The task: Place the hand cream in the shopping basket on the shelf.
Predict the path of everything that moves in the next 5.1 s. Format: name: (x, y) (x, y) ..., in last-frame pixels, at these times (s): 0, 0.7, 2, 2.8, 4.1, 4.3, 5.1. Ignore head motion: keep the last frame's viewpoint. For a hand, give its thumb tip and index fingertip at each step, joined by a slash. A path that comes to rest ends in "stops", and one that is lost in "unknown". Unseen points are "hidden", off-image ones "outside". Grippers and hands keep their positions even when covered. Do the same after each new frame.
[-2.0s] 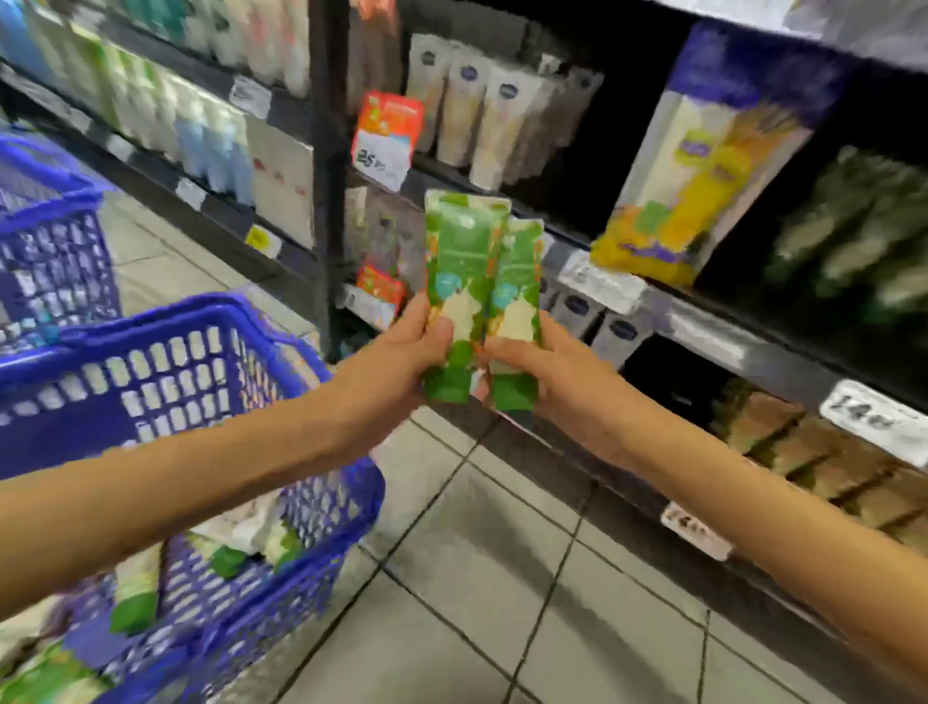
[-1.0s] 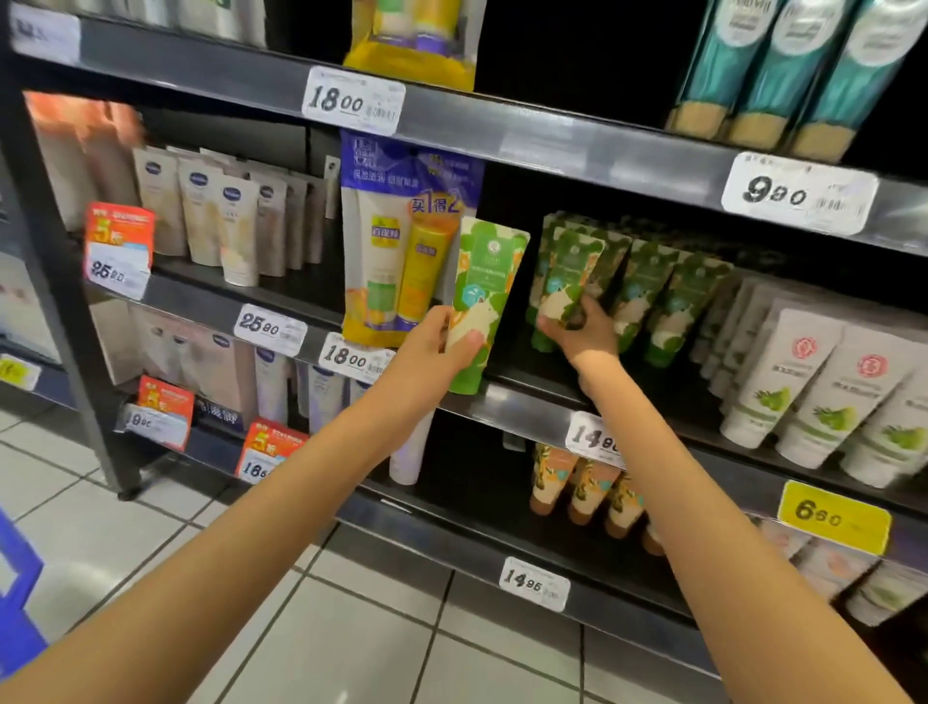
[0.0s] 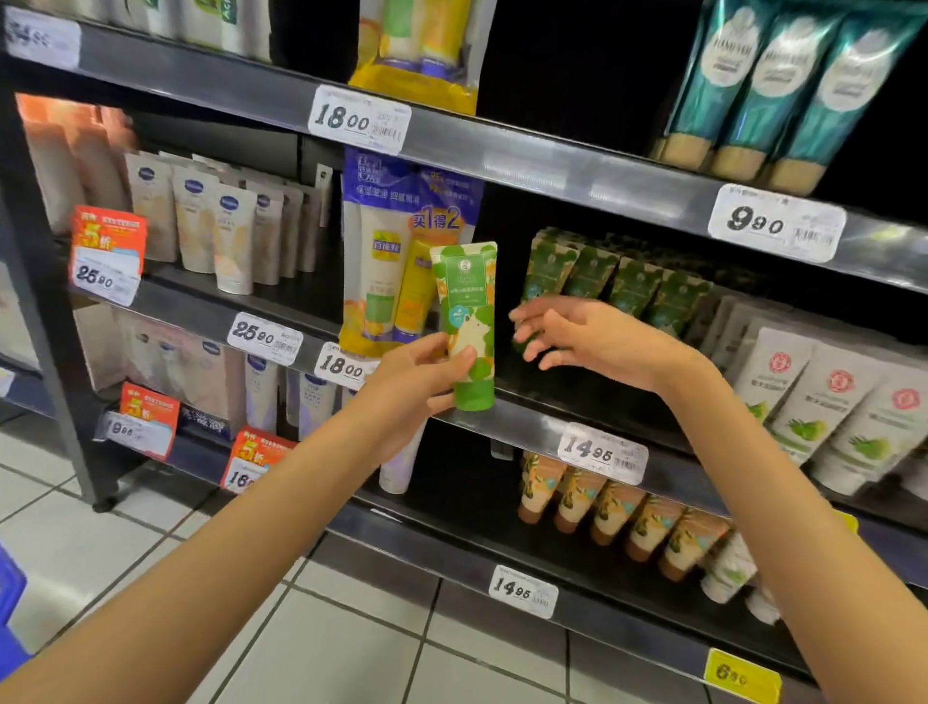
green hand cream tube: (468, 325) (614, 307) hidden hidden (578, 298) stops
green hand cream tube: hidden hidden outside outside (79, 462) (443, 443) (592, 332)
green hand cream tube: hidden hidden outside outside (329, 427) (563, 427) (662, 333)
left hand: (476, 356)/(483, 344) (489, 369)/(497, 352) outside outside (105, 521)/(128, 484) (473, 516)/(465, 470) (585, 364)/(576, 335)
right hand: (530, 316)/(507, 320) (581, 340)/(596, 328) outside outside (190, 476)/(224, 449) (508, 479)/(504, 451) (657, 369)/(680, 353)

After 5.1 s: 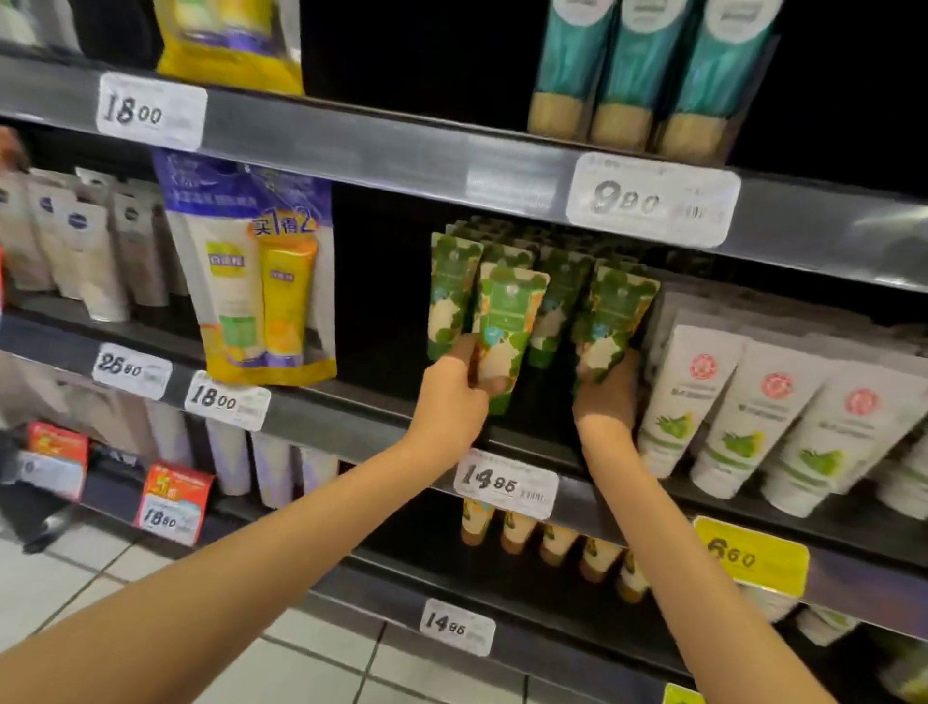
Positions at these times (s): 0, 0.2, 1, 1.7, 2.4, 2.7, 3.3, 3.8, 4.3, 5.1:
green hand cream tube: (503, 337) (534, 324) (558, 315) (558, 313) (552, 321) stops
left hand: (496, 374)/(489, 340) (526, 370)/(508, 337) (546, 371)/(519, 341) (547, 370)/(519, 343) (355, 401)/(360, 367) (386, 409)/(407, 394) (385, 431)/(407, 422) (343, 423)/(367, 414) outside outside
right hand: (591, 371)/(620, 350) (592, 370)/(626, 350) (579, 368)/(609, 359) (573, 367)/(611, 361) (545, 367)/(620, 366) (569, 364)/(600, 367) (586, 367)/(612, 366) (558, 395)/(614, 375) outside outside

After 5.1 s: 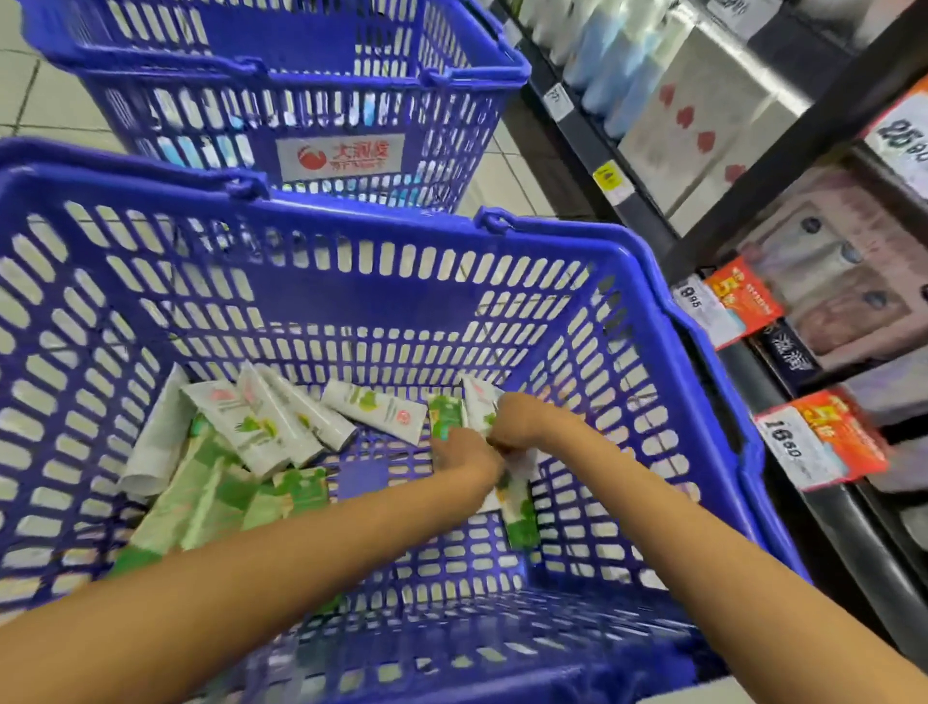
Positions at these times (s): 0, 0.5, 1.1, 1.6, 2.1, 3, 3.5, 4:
white hand cream tube with red logo: (490, 406) (515, 395) (747, 431) hidden hidden hidden hidden hidden
white hand cream tube with red logo: (486, 486) (483, 461) (498, 509) outside hidden hidden hidden hidden
left hand: (494, 446)/(471, 444) (473, 443)/(471, 449) (512, 494)/(511, 492) unknown
right hand: (489, 419)/(492, 441) (503, 401)/(515, 402) (698, 442)/(706, 416) unknown

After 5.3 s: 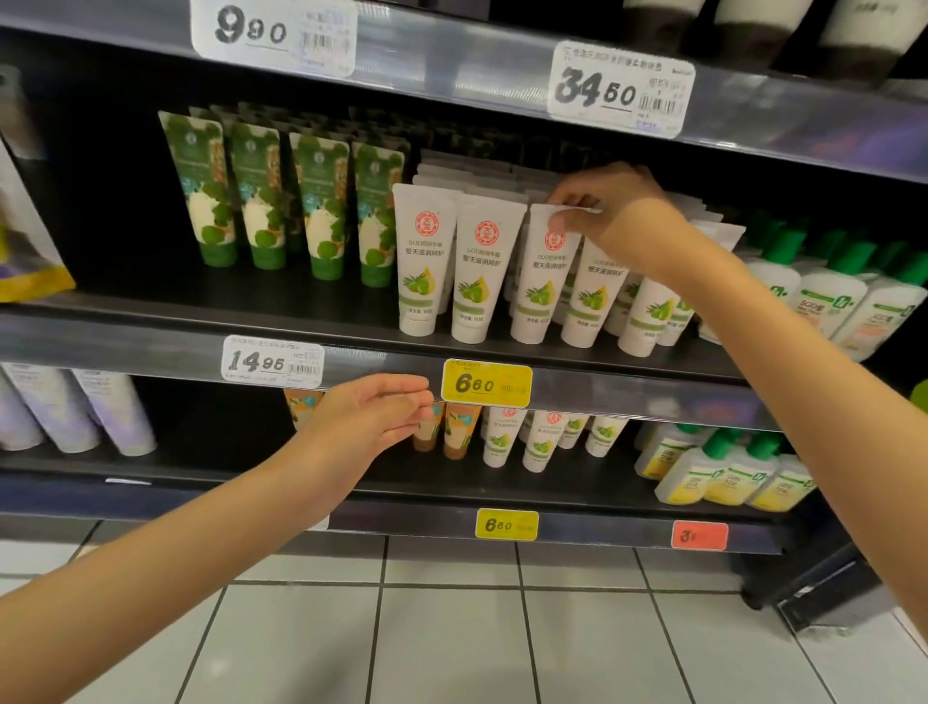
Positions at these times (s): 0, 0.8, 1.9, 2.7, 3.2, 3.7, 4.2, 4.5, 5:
white hand cream tube with red logo: hidden hidden outside outside outside outside outside (132, 451) (605, 365)
white hand cream tube with red logo: hidden hidden outside outside outside outside outside (40, 507) (442, 365)
left hand: (419, 394)/(432, 373) (240, 473)/(263, 445) outside outside outside outside outside (104, 495)/(180, 467) (445, 412)/(472, 376)
right hand: (548, 212)/(538, 200) (452, 293)/(441, 267) outside outside outside outside outside (146, 482)/(147, 467) (576, 396)/(560, 360)

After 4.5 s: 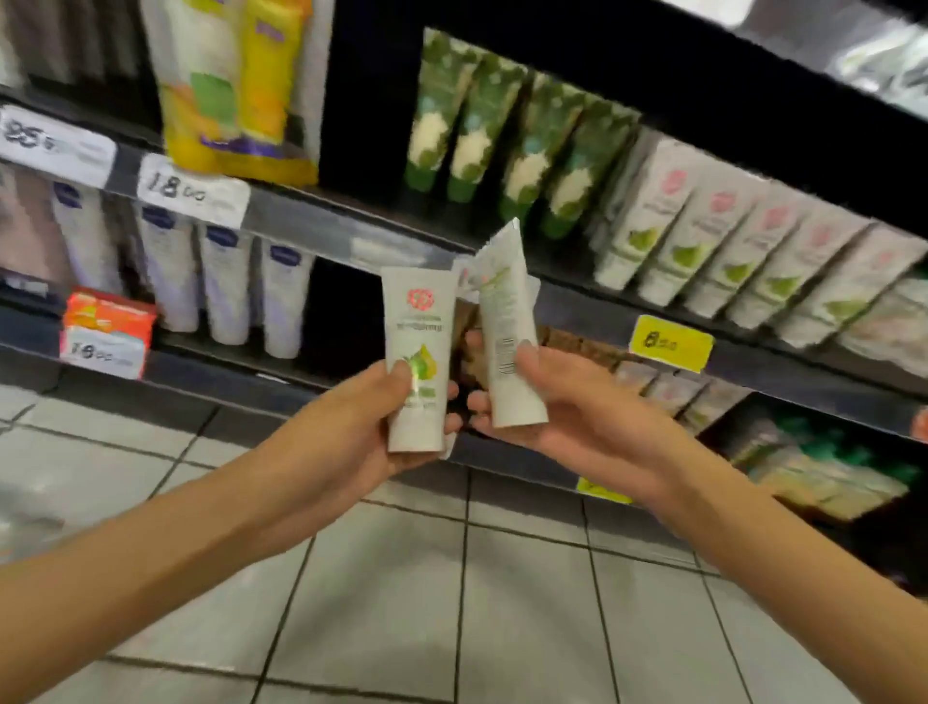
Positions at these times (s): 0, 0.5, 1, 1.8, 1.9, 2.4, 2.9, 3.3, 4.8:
white hand cream tube with red logo: (508, 325) (876, 338) (917, 314) outside outside hidden hidden hidden hidden
white hand cream tube with red logo: (418, 359) (800, 301) (791, 339) (706, 440) (684, 477) (738, 467) (705, 417) (723, 423) hidden
left hand: (415, 366)/(449, 360) (738, 350)/(731, 328) (722, 392)/(706, 345) (650, 483)/(652, 440) (644, 509)/(645, 477) (661, 509)/(664, 493) (613, 503)/(629, 494) (550, 488)/(560, 482) outside
right hand: (508, 355)/(458, 349) (825, 363)/(791, 332) (877, 332)/(885, 316) (696, 481)/(716, 443) (619, 556)/(648, 507) (682, 483)/(700, 473) (673, 437)/(685, 427) (594, 460)/(594, 444) outside

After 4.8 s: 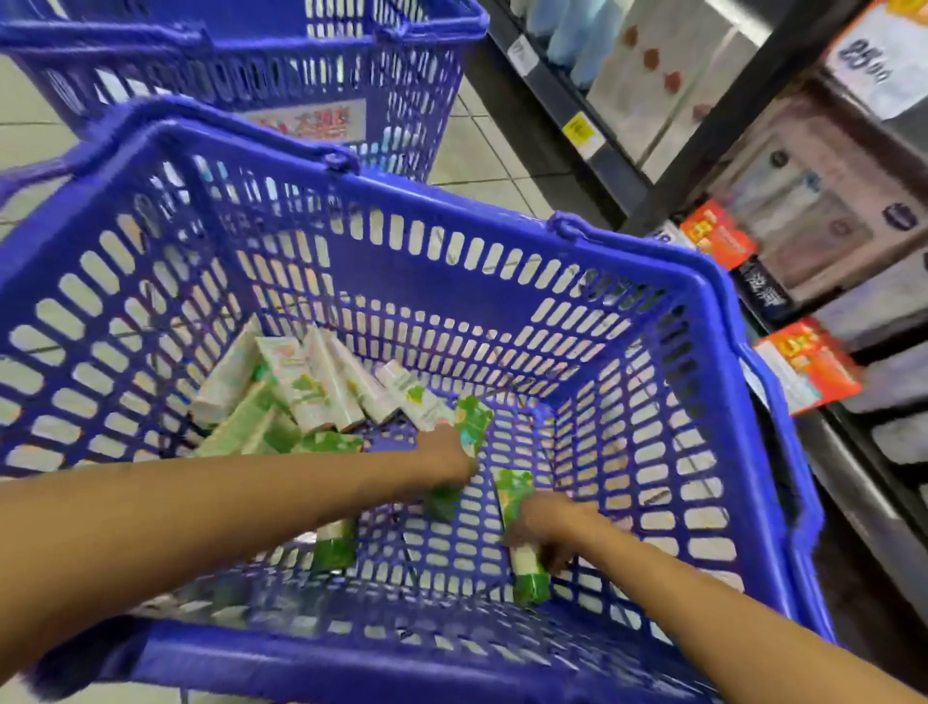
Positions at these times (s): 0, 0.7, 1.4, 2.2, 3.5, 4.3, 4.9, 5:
green hand cream tube: (460, 453) outside outside outside hidden hidden hidden hidden
green hand cream tube: (521, 534) outside outside outside hidden hidden hidden hidden
green hand cream tube: (336, 515) (336, 515) (336, 515) (336, 515) (336, 515) (364, 490) (450, 437) (475, 427)
green hand cream tube: hidden hidden hidden hidden (290, 492) (287, 495) (321, 502) (336, 481)
left hand: (477, 455)/(446, 430) outside outside outside (312, 393)/(313, 382) (307, 493)/(285, 472) (339, 494)/(309, 496) (358, 476)/(348, 480)
right hand: (500, 543)/(522, 550) outside outside outside (492, 421)/(491, 445) (326, 516)/(356, 514) (430, 444)/(430, 449) (452, 442)/(454, 443)

